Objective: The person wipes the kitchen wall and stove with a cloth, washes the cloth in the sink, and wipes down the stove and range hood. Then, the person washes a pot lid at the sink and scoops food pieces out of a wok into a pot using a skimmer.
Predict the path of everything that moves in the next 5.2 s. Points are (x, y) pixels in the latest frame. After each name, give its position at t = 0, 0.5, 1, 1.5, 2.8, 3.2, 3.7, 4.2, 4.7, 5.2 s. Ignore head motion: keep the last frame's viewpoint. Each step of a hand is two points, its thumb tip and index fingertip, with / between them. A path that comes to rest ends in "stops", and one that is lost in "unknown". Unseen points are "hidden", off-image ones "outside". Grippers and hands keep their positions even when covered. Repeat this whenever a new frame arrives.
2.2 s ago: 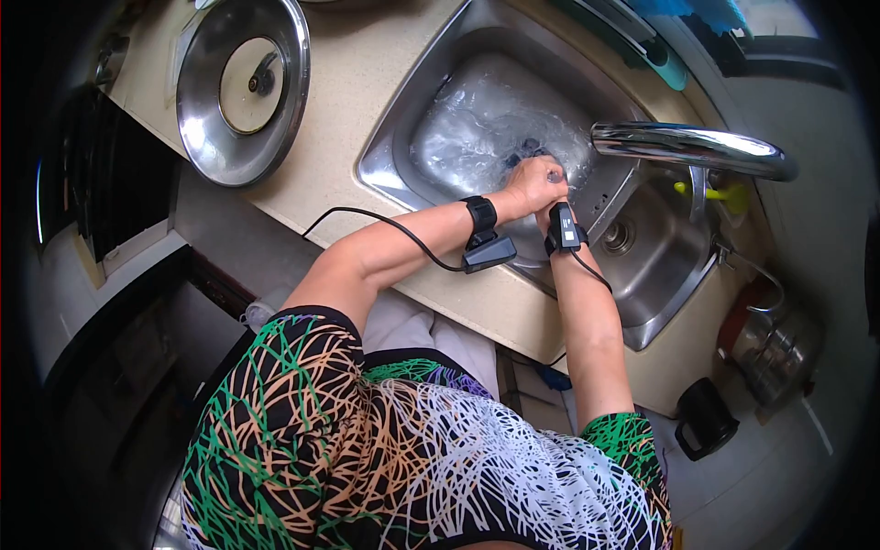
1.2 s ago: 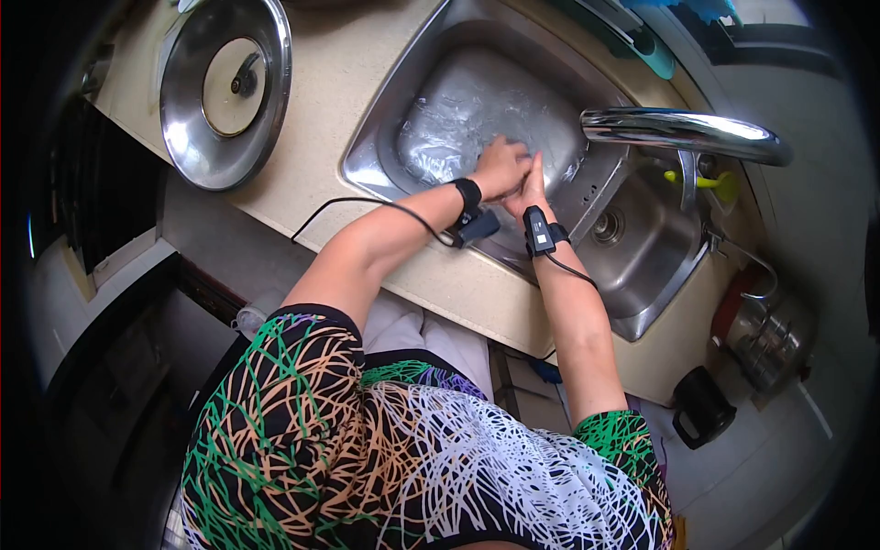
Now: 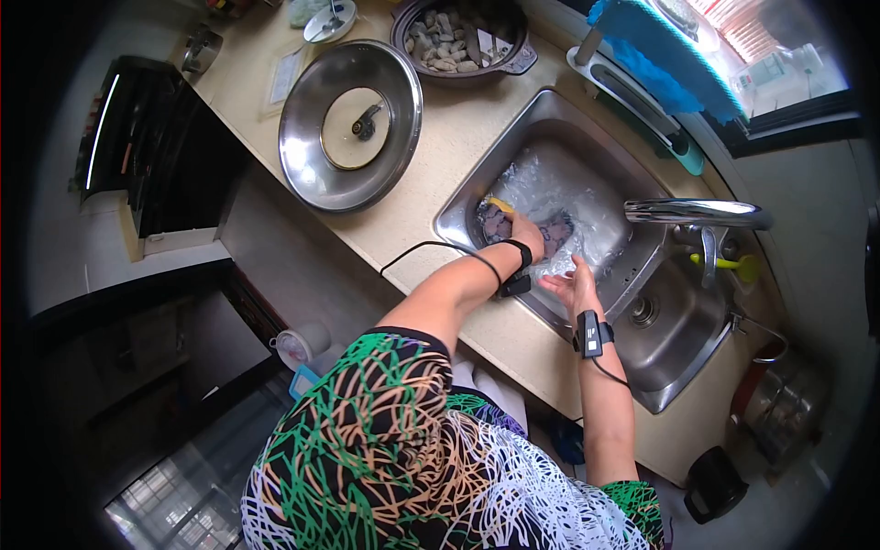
blue and grey cloth with yellow trim: (523, 227) (570, 275) (576, 285) (584, 262) (544, 264) (554, 260) (557, 253) (574, 213) (572, 222) (587, 269)
chrome gooseneck faucet: (701, 213) (701, 213) (701, 213) (701, 213) (701, 213) (701, 213) (701, 213) (704, 193) (704, 223) (699, 212)
left hand: (531, 252)/(532, 240) (550, 273)/(555, 272) (581, 248)/(595, 247) (603, 256)/(598, 239) (539, 267)/(546, 254) (543, 265)/(545, 258) (550, 241)/(561, 225) (561, 188)/(569, 199) (569, 189)/(585, 200) (597, 238)/(596, 241)
right hand: (572, 253)/(564, 267) (590, 244)/(562, 253) (584, 297)/(551, 268) (559, 281)/(561, 279) (533, 279)/(544, 274) (541, 265)/(554, 254) (553, 257)/(557, 249) (716, 276)/(712, 270) (689, 215)/(680, 204) (681, 262)/(652, 242)

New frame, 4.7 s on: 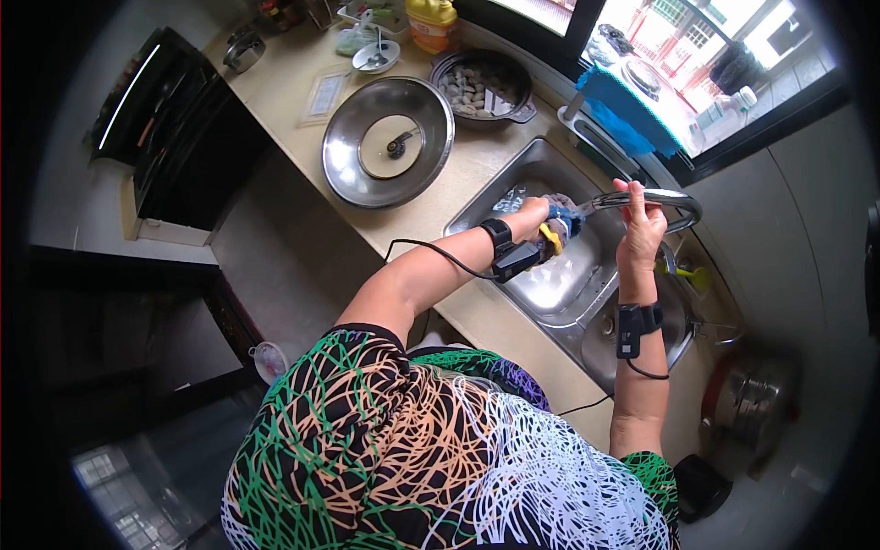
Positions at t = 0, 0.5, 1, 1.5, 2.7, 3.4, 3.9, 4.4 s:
blue and grey cloth with yellow trim: (558, 224) (571, 257) (544, 244) (556, 248) (564, 251) (559, 242) (565, 260) (579, 251)
left hand: (557, 200)/(569, 208) (578, 231)/(577, 235) (535, 221)/(531, 227) (525, 245)/(523, 225) (535, 275)/(550, 252) (569, 240)/(570, 231) (574, 260)/(572, 246) (581, 246)/(580, 246)
right hand: (638, 186)/(633, 185) (641, 238)/(620, 233) (560, 224)/(558, 227) (583, 237)/(579, 226) (595, 245)/(590, 225) (602, 250)/(593, 251) (564, 241)/(553, 243) (613, 254)/(599, 263)

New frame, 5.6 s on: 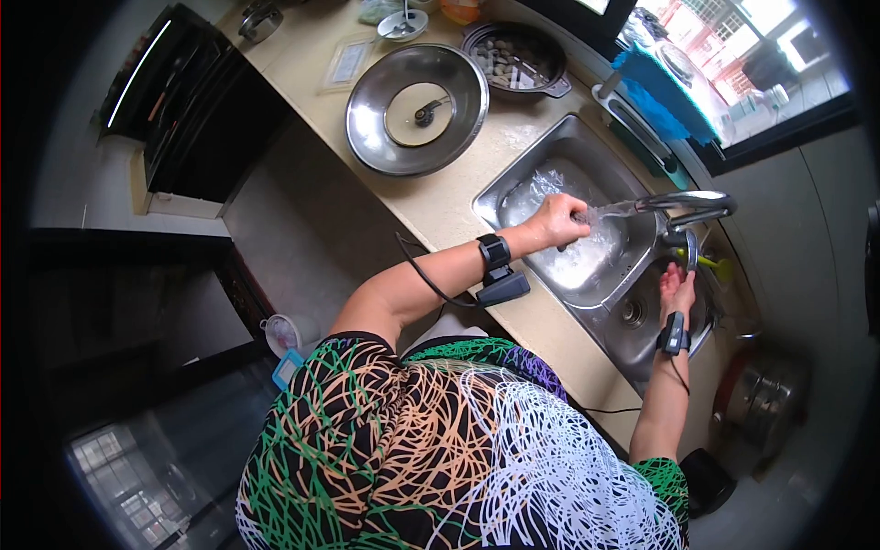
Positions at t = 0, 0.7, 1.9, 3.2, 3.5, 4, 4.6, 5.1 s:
blue and grey cloth with yellow trim: (577, 221) (572, 264) (581, 280) (590, 278) (599, 295) (607, 324) (389, 302) (201, 287)
chrome gooseneck faucet: (690, 203) (728, 234) (728, 234) (728, 234) (728, 234) (728, 234) (728, 234) hidden
left hand: (588, 229)/(583, 224) (577, 229)/(576, 233) (585, 268)/(581, 268) (579, 282)/(582, 275) (581, 312)/(582, 303) (598, 344)/(596, 334) (370, 291)/(385, 248) (191, 287)/(197, 262)
right hand: (691, 270)/(674, 267) (595, 253)/(571, 257) (569, 302)/(594, 261) (586, 291)/(597, 273) (600, 303)/(607, 291) (607, 334)/(621, 309) (408, 309)/(407, 303) (194, 255)/(191, 248)

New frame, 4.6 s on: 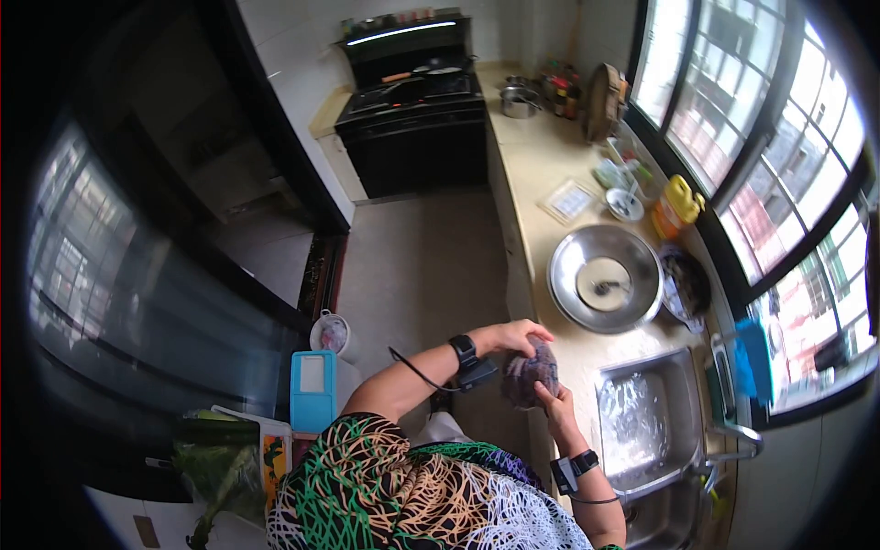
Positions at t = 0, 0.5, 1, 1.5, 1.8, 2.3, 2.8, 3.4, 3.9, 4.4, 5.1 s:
blue and grey cloth with yellow trim: (529, 374) (389, 245) (364, 174) (343, 102) (324, 101) (309, 99) (314, 86) (317, 68) (334, 84) (331, 61) (317, 58)
left hand: (530, 358)/(554, 342) (382, 237)/(399, 228) (351, 172)/(353, 171) (344, 105)/(342, 102) (319, 98)/(323, 98) (312, 118)/(312, 121) (323, 116)/(324, 120) stops
right hand: (538, 386)/(535, 383) (408, 224)/(410, 217) (380, 166)/(382, 158) (342, 114)/(346, 112) (319, 102)/(320, 95) (305, 100)/(306, 94) (309, 99)/(311, 96) (310, 78)/(311, 75) (326, 86)/(328, 83) (324, 60)/(327, 57) (313, 66)/(314, 62)

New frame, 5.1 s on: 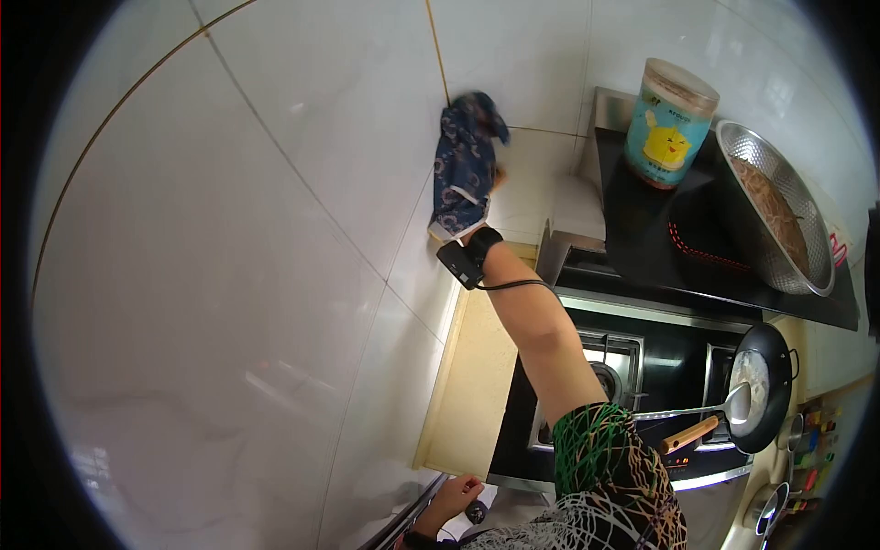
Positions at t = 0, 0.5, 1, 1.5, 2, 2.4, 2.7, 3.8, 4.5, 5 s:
blue and grey cloth with yellow trim: (466, 162) (512, 127) (451, 180) (404, 350) (389, 514) (368, 546) (413, 421) (517, 325) (499, 305) (567, 184)
left hand: (482, 487)/(477, 486) (477, 491)/(475, 489) (480, 495)/(475, 491) (480, 537)/(473, 533) outside/(465, 545) (470, 538)/(467, 535) (478, 537)/(475, 532) (466, 435)/(444, 419) (495, 311)/(486, 278) (519, 189)/(542, 174)
right hand: (449, 197)/(453, 178) (458, 158)/(459, 141) (436, 200)/(450, 176) (394, 333)/(413, 307) (381, 497)/(376, 478) outside/(367, 541) (431, 430)/(414, 417) (492, 340)/(494, 332) (589, 517)/(592, 509) (621, 499)/(616, 499)

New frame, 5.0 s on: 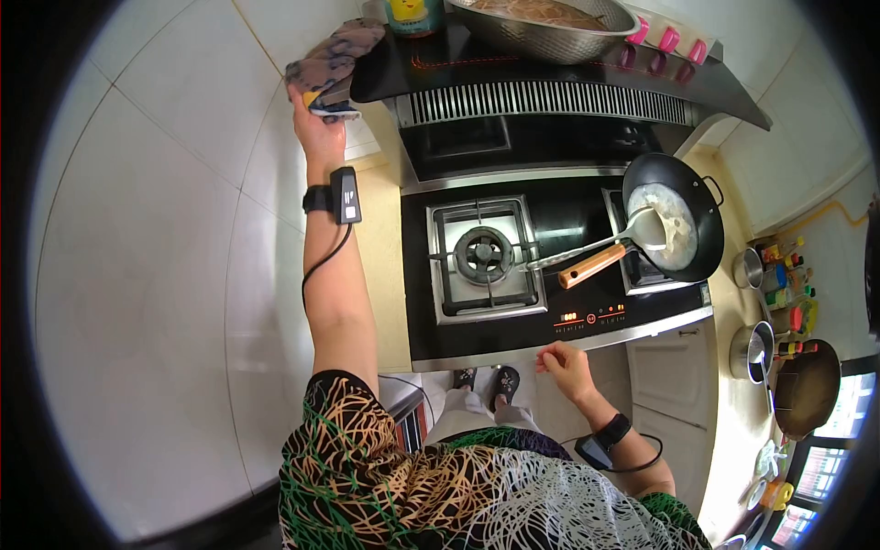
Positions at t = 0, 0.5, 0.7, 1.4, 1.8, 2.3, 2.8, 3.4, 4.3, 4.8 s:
blue and grey cloth with yellow trim: (331, 71) (397, 168) (404, 183) (538, 122) (437, 109) (549, 102) (611, 99) (566, 171) (594, 369) (608, 307)
left hand: (291, 88)/(314, 75) (416, 166)/(396, 162) (423, 178)/(408, 178) (548, 113)/(551, 113) (449, 107)/(445, 96) (576, 98)/(580, 94) (600, 113)/(608, 113) (554, 185)/(579, 183) (593, 352)/(605, 340) (594, 292)/(592, 280)
right hand: (545, 355)/(540, 357) (537, 363)/(533, 364) (534, 369)/(531, 370) (553, 359)/(547, 360) (556, 345)/(550, 346) (583, 357)/(576, 356) (569, 370)/(563, 373) (574, 389)/(568, 389) (582, 414)/(576, 414) (598, 452)/(592, 451)

